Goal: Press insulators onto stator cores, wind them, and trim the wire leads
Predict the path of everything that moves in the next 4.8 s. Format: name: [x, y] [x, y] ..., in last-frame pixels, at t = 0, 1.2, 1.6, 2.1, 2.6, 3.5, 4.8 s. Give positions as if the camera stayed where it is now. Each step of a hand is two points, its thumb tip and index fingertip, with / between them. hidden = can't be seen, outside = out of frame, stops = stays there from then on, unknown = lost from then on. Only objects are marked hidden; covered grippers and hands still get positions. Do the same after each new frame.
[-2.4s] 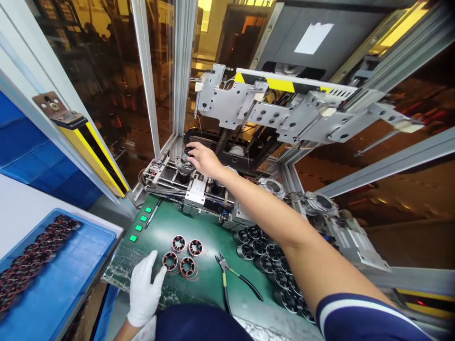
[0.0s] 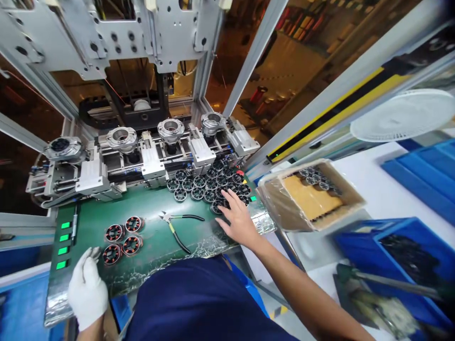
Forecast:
stator core with black insulator: [221, 204] [123, 248] [119, 136] [116, 140] [116, 144] [117, 136] [117, 136]
stator core with black insulator: hidden hidden hidden hidden hidden [149, 236] [168, 124]
left hand: [94, 271]/[87, 252] [127, 256]/[126, 235] [93, 264]/[69, 258] [98, 268]/[84, 262] [97, 268]/[85, 261] [151, 257]/[143, 224] [95, 264]/[80, 259]
right hand: [220, 217]/[217, 211] [137, 250]/[131, 252] [124, 143]/[124, 144] [120, 144]/[119, 144] [132, 146]/[118, 145] [158, 244]/[154, 241] [169, 130]/[168, 130]

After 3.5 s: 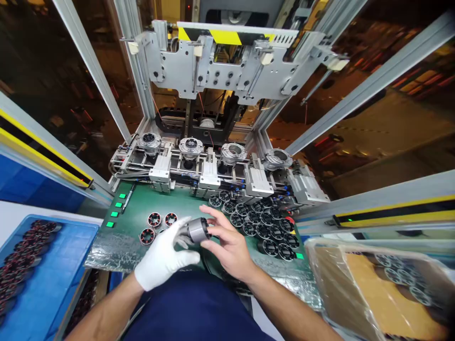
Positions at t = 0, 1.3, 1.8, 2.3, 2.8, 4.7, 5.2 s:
stator core with black insulator: [198, 230] [237, 142] stops
stator core with black insulator: hidden hidden hidden hidden [279, 242] [285, 143] [279, 148]
left hand: [195, 249]/[191, 218] [136, 230]/[126, 221] [138, 229]/[128, 220] [136, 233]/[129, 223] unknown
right hand: [203, 242]/[201, 237] [237, 146]/[235, 147] [239, 147]/[236, 143] [248, 169]/[250, 154] [272, 252]/[270, 249] [286, 148]/[280, 144] [295, 157]/[276, 148]

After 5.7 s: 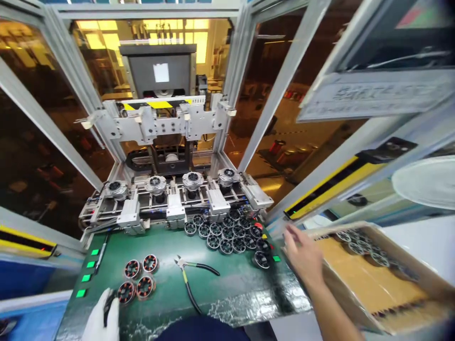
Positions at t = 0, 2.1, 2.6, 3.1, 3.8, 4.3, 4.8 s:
copper-wound stator: [126, 292] [126, 292] [126, 292] [126, 292] [114, 320] [108, 340] outside
copper-wound stator: [145, 287] [145, 287] [145, 287] [145, 287] [154, 313] outside outside

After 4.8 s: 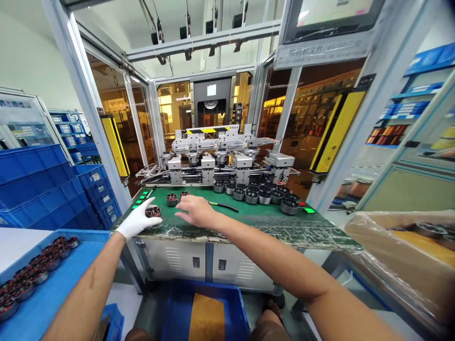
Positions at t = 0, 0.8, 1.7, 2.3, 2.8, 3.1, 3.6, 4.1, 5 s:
copper-wound stator: [171, 199] [168, 208] hidden hidden hidden [170, 211] stops
copper-wound stator: [193, 203] [193, 203] [198, 206] [180, 207] [181, 208] stops
copper-wound stator: [183, 196] [183, 196] [183, 196] [183, 196] [183, 196] [183, 196] [200, 195] [188, 237] [210, 314]
left hand: [160, 214]/[153, 196] [172, 216]/[172, 203] [188, 202]/[183, 198] [184, 213]/[180, 210] [186, 214]/[179, 212] [193, 199]/[185, 196] [206, 200]/[202, 190] [196, 242]/[202, 226] [223, 335]/[214, 291]
right hand: [178, 214]/[179, 210] [181, 216]/[179, 213] [198, 211]/[200, 207] [193, 212]/[192, 208] [208, 218]/[200, 218] [213, 194]/[213, 191] [207, 195]/[208, 195] [215, 246]/[211, 247] [270, 340]/outside

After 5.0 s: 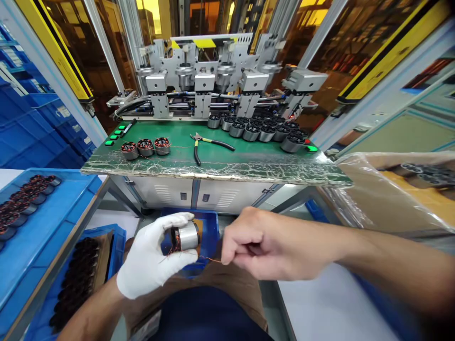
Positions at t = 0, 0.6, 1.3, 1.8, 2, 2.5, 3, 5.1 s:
copper-wound stator: [185, 237] [184, 235] [176, 259] [158, 233] [146, 230] [145, 227] [148, 233] outside
wire cutters with green-black handles: [201, 142] [201, 142] [201, 142] [201, 142] [202, 154] [222, 191] [189, 256] [204, 157]
left hand: [193, 253]/[189, 222] [188, 244]/[183, 208] [178, 275]/[177, 238] [165, 244]/[156, 214] [156, 240]/[146, 210] [154, 234]/[136, 210] [159, 238]/[141, 213] outside
right hand: [238, 261]/[228, 274] [200, 243]/[209, 228] [195, 238]/[204, 240] [189, 157]/[202, 137] [207, 173]/[208, 150] [231, 209]/[219, 179] [212, 280]/[183, 242] [211, 165]/[213, 162]

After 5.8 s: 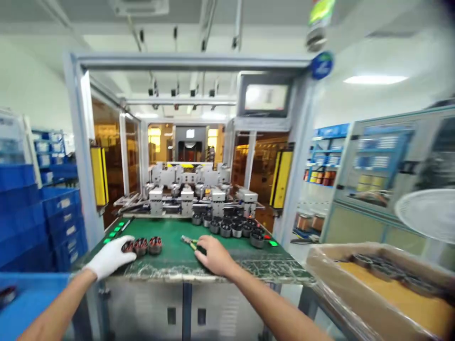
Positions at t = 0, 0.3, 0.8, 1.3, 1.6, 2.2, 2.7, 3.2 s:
copper-wound stator: [129, 248] [116, 257] [163, 325] outside [163, 340] outside outside outside
wire cutters with green-black handles: [193, 244] [194, 243] [200, 245] [200, 245] [200, 245] [200, 245] [202, 269] outside
left hand: [137, 251]/[138, 240] [131, 260]/[126, 245] [167, 330]/[171, 299] outside outside/[164, 318] outside/[145, 326] outside/[126, 324] outside/[143, 332]
right hand: [198, 252]/[199, 248] [198, 249]/[199, 242] [177, 317]/[173, 327] outside/[204, 340] outside [198, 276]/[200, 266] [216, 290]/[208, 265] outside

